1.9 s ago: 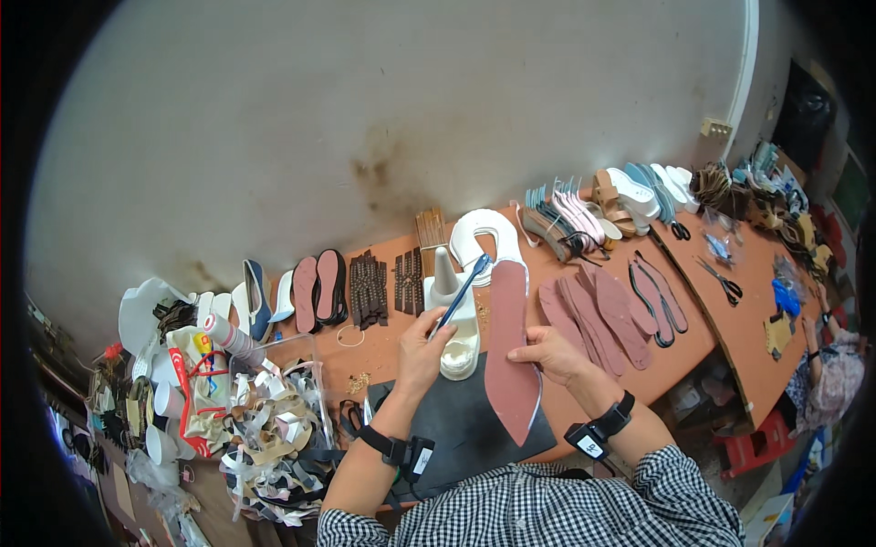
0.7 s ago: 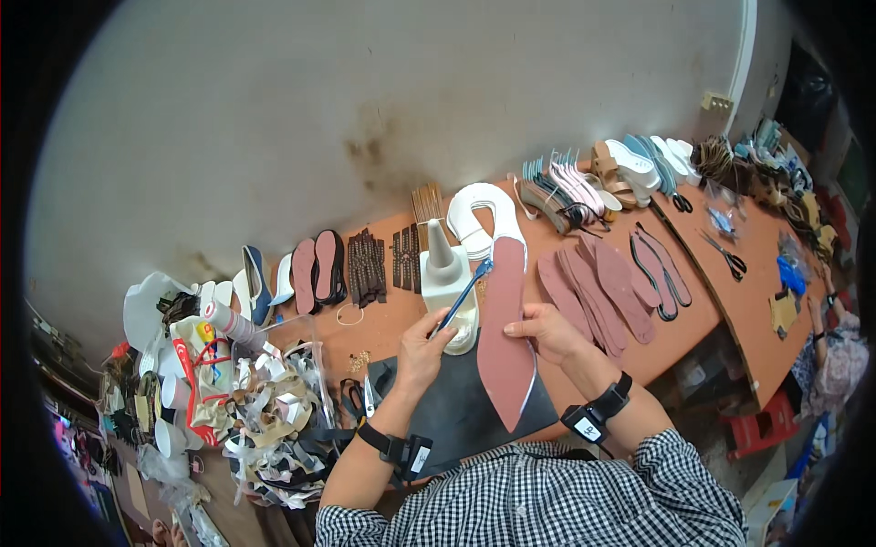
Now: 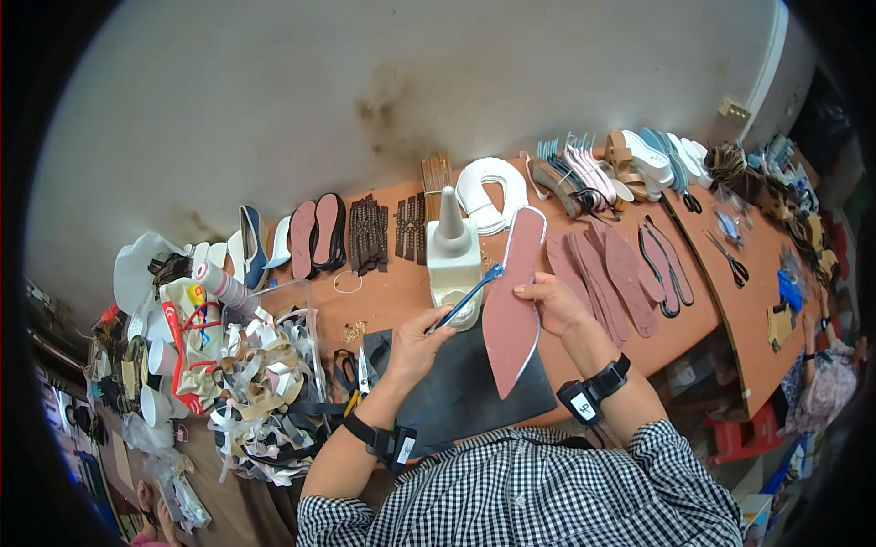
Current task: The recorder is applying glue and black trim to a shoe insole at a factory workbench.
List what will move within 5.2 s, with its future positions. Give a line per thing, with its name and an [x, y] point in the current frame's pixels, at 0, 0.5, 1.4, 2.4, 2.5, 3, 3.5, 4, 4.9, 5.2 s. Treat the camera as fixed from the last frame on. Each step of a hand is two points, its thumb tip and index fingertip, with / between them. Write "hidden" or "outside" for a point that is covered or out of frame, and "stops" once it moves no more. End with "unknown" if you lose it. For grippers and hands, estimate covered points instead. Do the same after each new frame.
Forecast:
pink pointed insole marked 41: [513, 301] [520, 293] [533, 286] [555, 271] [565, 262] [516, 298] [512, 287] [561, 298] [555, 305] [550, 309]
blue toothbrush: [467, 298] [464, 312] [464, 333] [431, 316] [421, 306] [478, 262] [461, 262] [427, 322] stops
left hand: [451, 330]/[452, 309] [449, 346]/[449, 324] [451, 366]/[448, 344] [424, 357]/[422, 338] [417, 348]/[416, 337] [500, 312]/[482, 283] [488, 315]/[470, 286] [412, 344]/[409, 329] stops
right hand: [517, 288]/[508, 280] [524, 278]/[517, 274] [543, 268]/[539, 259] [565, 258]/[565, 253] [570, 256]/[570, 251] [532, 298]/[527, 301] [512, 303]/[503, 292] [562, 301]/[560, 294] [555, 312]/[553, 302] [549, 313]/[545, 302]

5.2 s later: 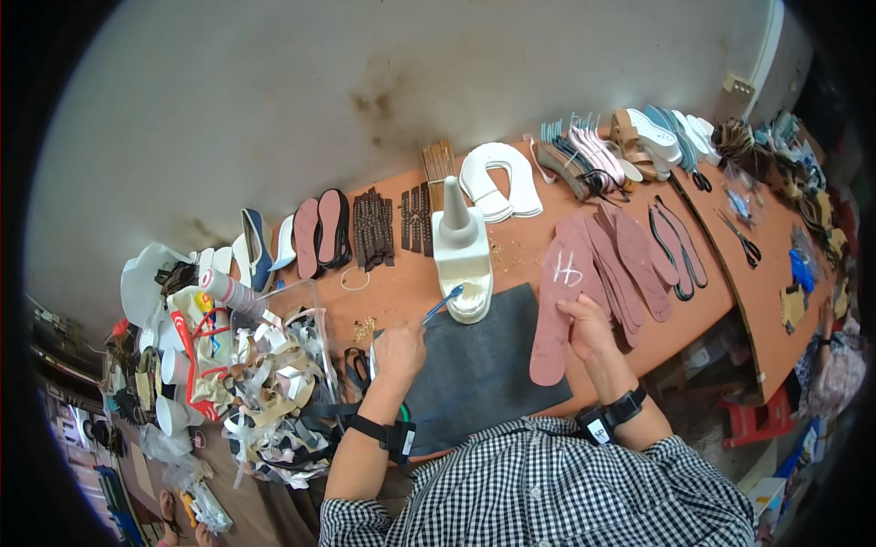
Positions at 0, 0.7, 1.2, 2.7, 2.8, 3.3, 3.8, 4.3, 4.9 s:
pink pointed insole marked 41: [563, 297] [529, 296] [516, 296] [532, 283] [531, 282] [536, 274] [543, 261] [550, 255] [558, 251]
blue toothbrush: [437, 309] [465, 270] [464, 256] [476, 299] [478, 300] [485, 309] [488, 319] [486, 328] [482, 330]
left hand: [421, 332]/[421, 321] [448, 310]/[446, 291] [453, 287]/[451, 273] [463, 330]/[460, 312] [464, 331]/[461, 314] [470, 341]/[468, 325] [470, 350]/[467, 332] [470, 359]/[467, 341] [466, 359]/[463, 342]
right hand: [561, 301]/[557, 290] [533, 309]/[525, 303] [521, 313]/[512, 309] [533, 291]/[526, 284] [534, 290]/[525, 282] [539, 274]/[533, 267] [545, 258]/[540, 250] [553, 251]/[547, 245] [561, 244]/[558, 239]

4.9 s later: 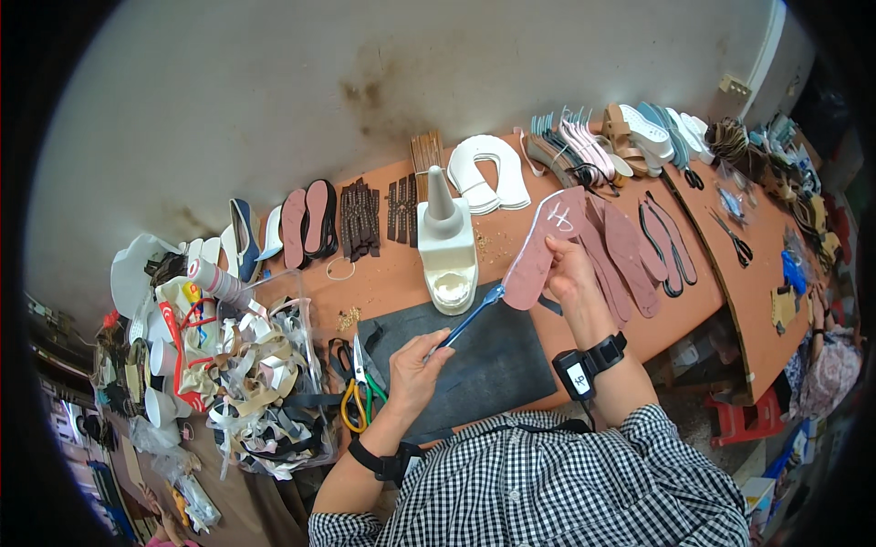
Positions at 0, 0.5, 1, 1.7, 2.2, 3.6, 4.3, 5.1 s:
pink pointed insole marked 41: [545, 243] [561, 239] [511, 240] [529, 317] [538, 331] [527, 322] [512, 316] [509, 314]
blue toothbrush: [465, 321] [419, 262] [386, 209] [465, 227] [474, 273] [459, 268] [460, 274] [452, 257]
left hand: [448, 351]/[446, 333] [445, 303]/[434, 283] [431, 253]/[410, 236] [461, 268]/[455, 253] [439, 290]/[441, 271] [445, 296]/[444, 283] [451, 305]/[449, 293] [440, 282]/[438, 272]
right hand: [548, 237]/[544, 232] [561, 235]/[561, 231] [510, 342]/[507, 338] [523, 314]/[519, 306] [530, 327]/[527, 321] [521, 304]/[515, 299] [510, 286]/[503, 286] [506, 286]/[499, 286]

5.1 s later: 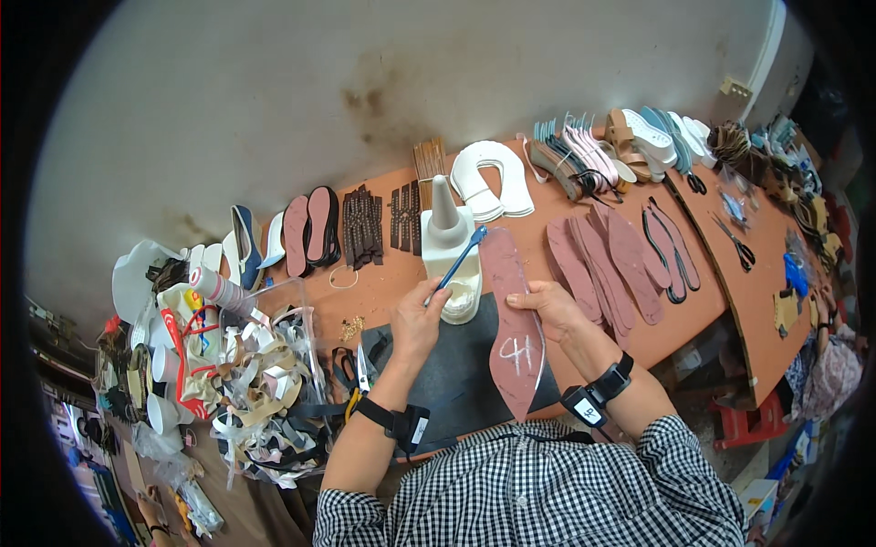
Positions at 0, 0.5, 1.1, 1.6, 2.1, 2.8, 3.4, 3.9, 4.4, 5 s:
pink pointed insole marked 41: [513, 324] [507, 321] [511, 313] [518, 305] [523, 300] [533, 290] [540, 281] [560, 280] [619, 301] [644, 314]
blue toothbrush: [456, 267] [458, 285] [465, 311] [466, 327] [460, 335] [455, 346] [457, 353] [417, 331] [442, 304] [439, 320]
long black trim strip: [461, 393] [461, 393] [461, 393] [461, 393] [461, 393] [461, 393] [461, 393] [461, 393] [461, 393] [490, 379]
left hand: [444, 292]/[442, 282] [452, 312]/[449, 300] [461, 335]/[460, 326] [460, 349]/[461, 338] [454, 358]/[455, 344] [449, 367]/[450, 355] [450, 372]/[450, 361] [410, 356]/[408, 345] [423, 319]/[416, 313] [480, 377]/[471, 364]
right hand: [510, 296]/[503, 296] [507, 289]/[499, 287] [510, 278]/[499, 277] [516, 270]/[509, 269] [524, 265]/[517, 264] [543, 249]/[536, 246] [555, 245]/[549, 242] [589, 245]/[582, 243] [637, 293]/[641, 278] [635, 313]/[644, 309]

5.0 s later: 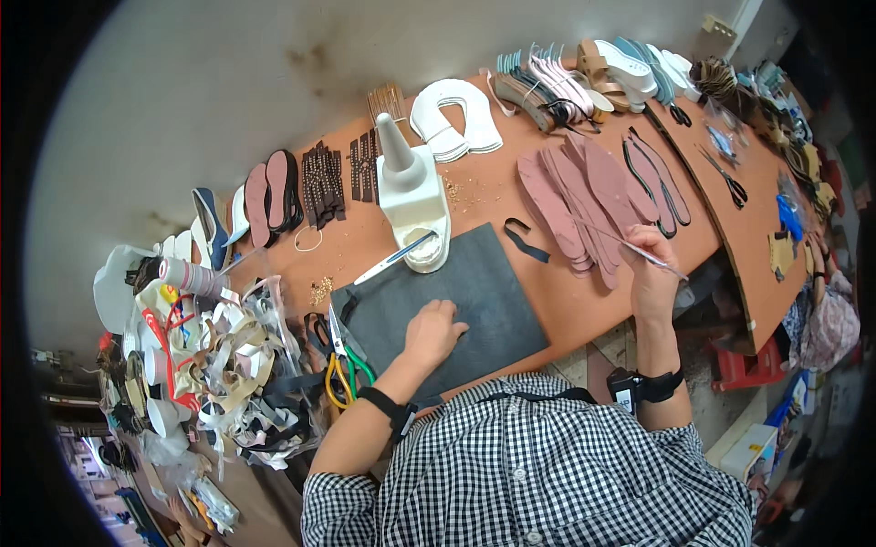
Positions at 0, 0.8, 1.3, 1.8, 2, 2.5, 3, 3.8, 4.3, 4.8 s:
pink pointed insole marked 41: [632, 248] [657, 228] [660, 257] [636, 262] [633, 265] [603, 291] [556, 235] [540, 199] [501, 232] [485, 241]
long black trim strip: [463, 330] [505, 274] [301, 355] [291, 299] [297, 332] [337, 362] [488, 414] [438, 383] [395, 381] [402, 369]
left hand: [462, 327]/[450, 314] [502, 283]/[491, 286] [89, 237]/[121, 186] [89, 164]/[108, 129] [163, 210]/[168, 204] [262, 252]/[265, 254] [524, 260]/[506, 241] [438, 200]/[451, 202] [408, 159]/[412, 158] [397, 156]/[407, 144]
right hand: [623, 246]/[632, 242] [662, 236]/[670, 221] [665, 265]/[674, 250] [629, 267]/[639, 255] [624, 272]/[636, 263] [617, 295]/[619, 292] [557, 281]/[566, 285] [553, 212]/[537, 200] [521, 233]/[502, 223] [509, 241]/[489, 231]

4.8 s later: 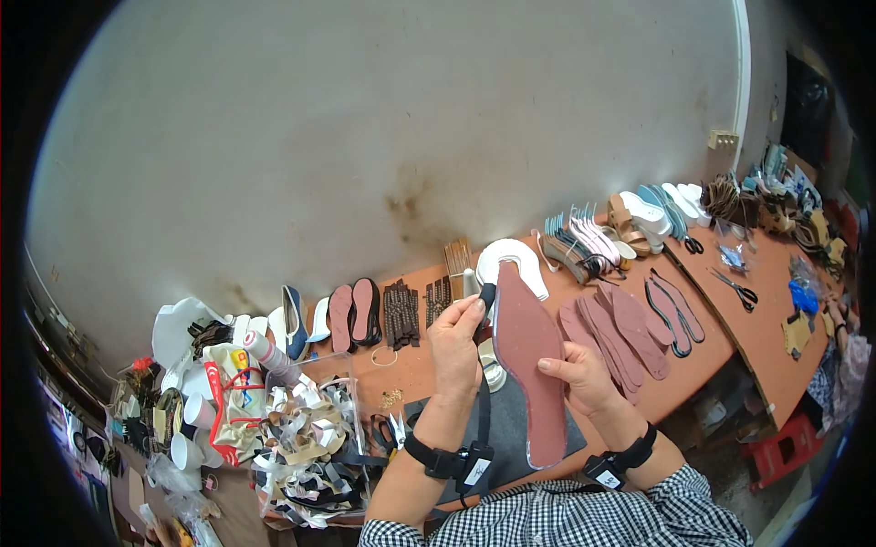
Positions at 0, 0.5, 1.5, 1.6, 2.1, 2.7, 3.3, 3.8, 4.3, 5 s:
left hand: [478, 303]/[483, 296] [483, 307]/[487, 295] [473, 302]/[479, 296] [472, 303]/[477, 296] [474, 305]/[475, 303] [483, 310]/[483, 305] [482, 311]/[478, 298] [488, 317]/[485, 306] [487, 311]/[485, 309] [515, 313]/[519, 311]
right hand: [545, 360]/[533, 355] [538, 362]/[527, 356] [528, 366]/[519, 363] [528, 367]/[519, 364] [527, 372]/[517, 366] [526, 374]/[520, 369] [529, 374]/[521, 371] [531, 376]/[522, 375] [527, 375]/[521, 373] [544, 355]/[537, 343]

